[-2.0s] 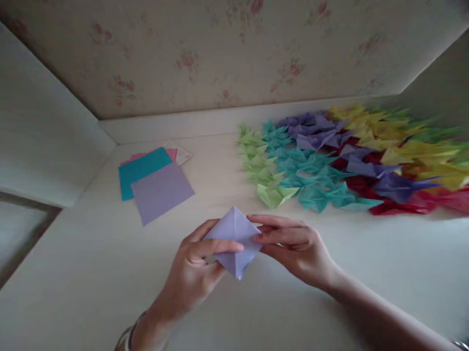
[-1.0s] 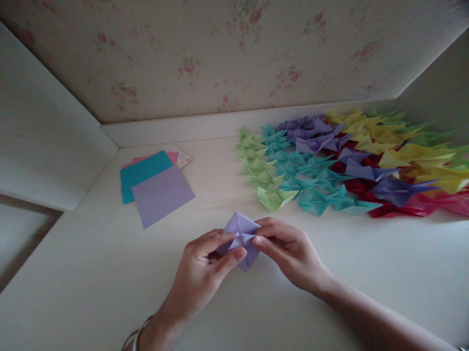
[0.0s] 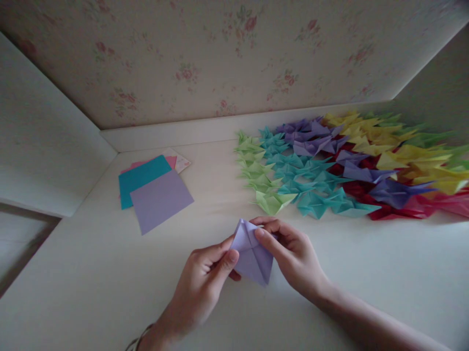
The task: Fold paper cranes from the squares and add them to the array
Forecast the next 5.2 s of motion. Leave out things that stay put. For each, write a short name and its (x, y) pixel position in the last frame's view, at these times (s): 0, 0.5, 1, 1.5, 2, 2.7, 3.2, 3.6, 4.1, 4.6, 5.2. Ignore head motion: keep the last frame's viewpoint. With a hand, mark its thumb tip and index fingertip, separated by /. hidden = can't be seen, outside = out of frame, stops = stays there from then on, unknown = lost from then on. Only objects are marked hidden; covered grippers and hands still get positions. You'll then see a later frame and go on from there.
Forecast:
folded lavender origami paper: (251, 253) (254, 253) (246, 265) (245, 268) (245, 276) (242, 278) (237, 276) (245, 282) (239, 279) (234, 277) (241, 264)
left hand: (239, 251)/(248, 236) (241, 253)/(241, 227) (232, 241)/(234, 250) (230, 243)/(234, 250) unknown
right hand: (258, 230)/(258, 242) (256, 232)/(263, 242) (246, 244)/(250, 237) (244, 246)/(248, 246) (242, 248)/(248, 250) (235, 263)/(232, 253) (247, 243)/(233, 241) (232, 277)/(230, 244) (246, 257)/(231, 239) (253, 266)/(234, 261) (255, 251)/(245, 255)

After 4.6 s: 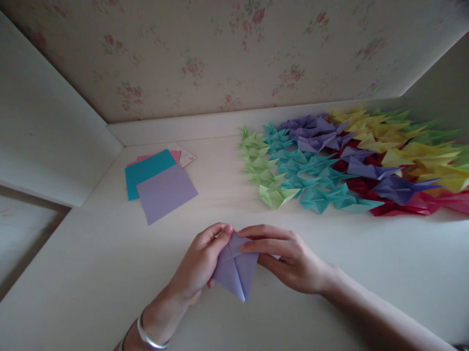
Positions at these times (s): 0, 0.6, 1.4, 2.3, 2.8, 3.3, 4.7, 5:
folded lavender origami paper: (237, 264) (244, 252) (249, 260) (245, 251) (245, 248) (251, 244) (246, 246) (247, 247)
left hand: (233, 225)/(233, 233) (247, 247)/(255, 245) (234, 255)/(246, 255) (243, 241)/(247, 232) (244, 243)/(249, 237) (244, 242)/(249, 233) (242, 240)/(246, 249) (245, 242)/(249, 247)
right hand: (257, 254)/(239, 249) (259, 240)/(249, 244) (270, 245)/(262, 245) (252, 243)/(250, 239) (249, 245)/(249, 242) (247, 243)/(248, 241) (250, 234)/(248, 237) (252, 233)/(250, 238)

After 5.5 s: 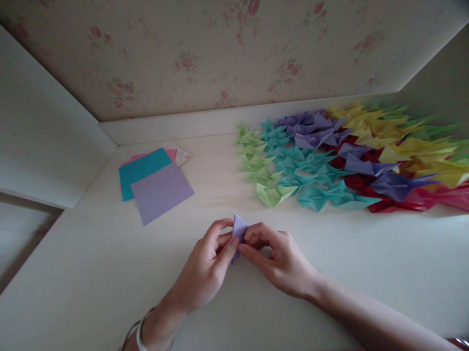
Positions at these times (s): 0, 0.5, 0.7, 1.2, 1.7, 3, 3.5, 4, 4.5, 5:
folded lavender origami paper: (239, 235) (244, 246) (245, 248) (238, 246) (245, 244) (237, 256) (237, 252) (236, 248) (238, 258) (247, 271)
left hand: (239, 237)/(240, 226) (245, 245)/(257, 249) (244, 248)/(259, 237) (228, 246)/(246, 229) (238, 254)/(246, 228) (235, 233)/(237, 247) (229, 232)/(227, 248) (228, 229)/(227, 244) (235, 233)/(232, 250) (243, 241)/(236, 263)
right hand: (243, 249)/(244, 247) (244, 249)/(254, 240) (242, 249)/(255, 239) (248, 255)/(240, 242) (262, 240)/(242, 234) (239, 243)/(239, 258) (231, 255)/(235, 262) (233, 263)/(241, 268) (239, 241)/(247, 265) (243, 246)/(251, 267)

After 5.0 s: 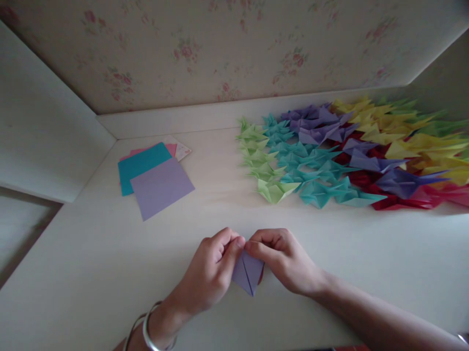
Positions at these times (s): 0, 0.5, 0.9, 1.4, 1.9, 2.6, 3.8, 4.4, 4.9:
folded lavender origami paper: (248, 268) (248, 265) (234, 249) (244, 228) (242, 231) (246, 239) (248, 234) (250, 242) (253, 238)
left hand: (244, 238)/(237, 260) (245, 234)/(238, 257) (232, 223)/(229, 239) (241, 245)/(239, 226) (242, 249)/(240, 223) (236, 238)/(245, 233) (229, 234)/(228, 236) (240, 235)/(227, 245) (242, 237)/(226, 239)
right hand: (243, 243)/(251, 264) (247, 243)/(252, 262) (243, 245)/(237, 237) (259, 229)/(257, 220) (263, 235)/(252, 221) (255, 233)/(250, 237) (259, 228)/(266, 237) (254, 228)/(263, 240) (257, 227)/(267, 238)

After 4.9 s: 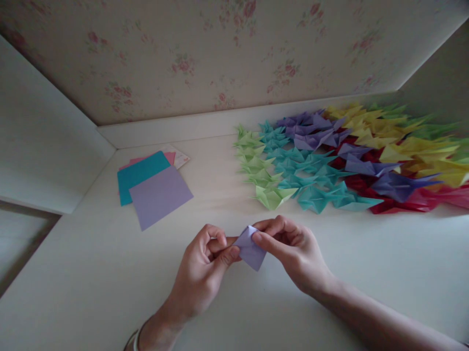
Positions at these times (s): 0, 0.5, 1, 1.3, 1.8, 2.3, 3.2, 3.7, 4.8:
folded lavender origami paper: (251, 247) (240, 235) (240, 233) (240, 238) (240, 240) (242, 243) (248, 249) (249, 250) (238, 233)
left hand: (241, 245)/(225, 248) (227, 237)/(224, 233) (229, 244)/(230, 241) (228, 244)/(231, 242) (240, 254)/(244, 244) (238, 251)/(241, 254) (239, 243)/(232, 257) (240, 247)/(230, 259) (225, 237)/(219, 235)
right hand: (255, 236)/(265, 246) (253, 240)/(248, 233) (252, 240)/(252, 234) (253, 245)/(249, 243) (253, 251)/(243, 243) (249, 248)/(247, 253) (247, 235)/(254, 238) (246, 234)/(252, 238) (254, 233)/(253, 234)

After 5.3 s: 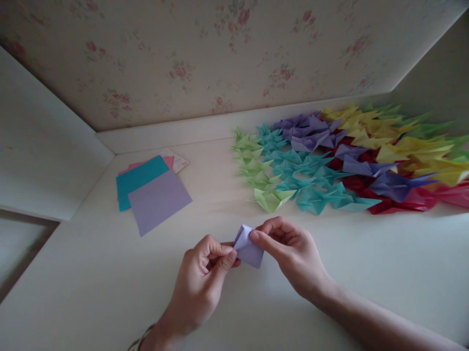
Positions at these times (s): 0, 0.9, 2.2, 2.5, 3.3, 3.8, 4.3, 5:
folded lavender origami paper: (248, 246) (241, 254) (244, 261) (244, 262) (238, 249) (240, 253) (246, 258) (248, 243)
left hand: (236, 253)/(234, 260) (233, 242)/(233, 232) (237, 257)/(234, 255) (231, 256)/(232, 253) (240, 254)/(238, 234) (236, 246)/(238, 243) (238, 251)/(240, 268) (240, 245)/(246, 262)
right hand: (252, 232)/(259, 239) (247, 244)/(239, 238) (257, 255)/(243, 255) (257, 270)/(240, 255) (254, 254)/(248, 262) (249, 253)/(248, 253) (238, 265)/(241, 257) (248, 242)/(258, 272)

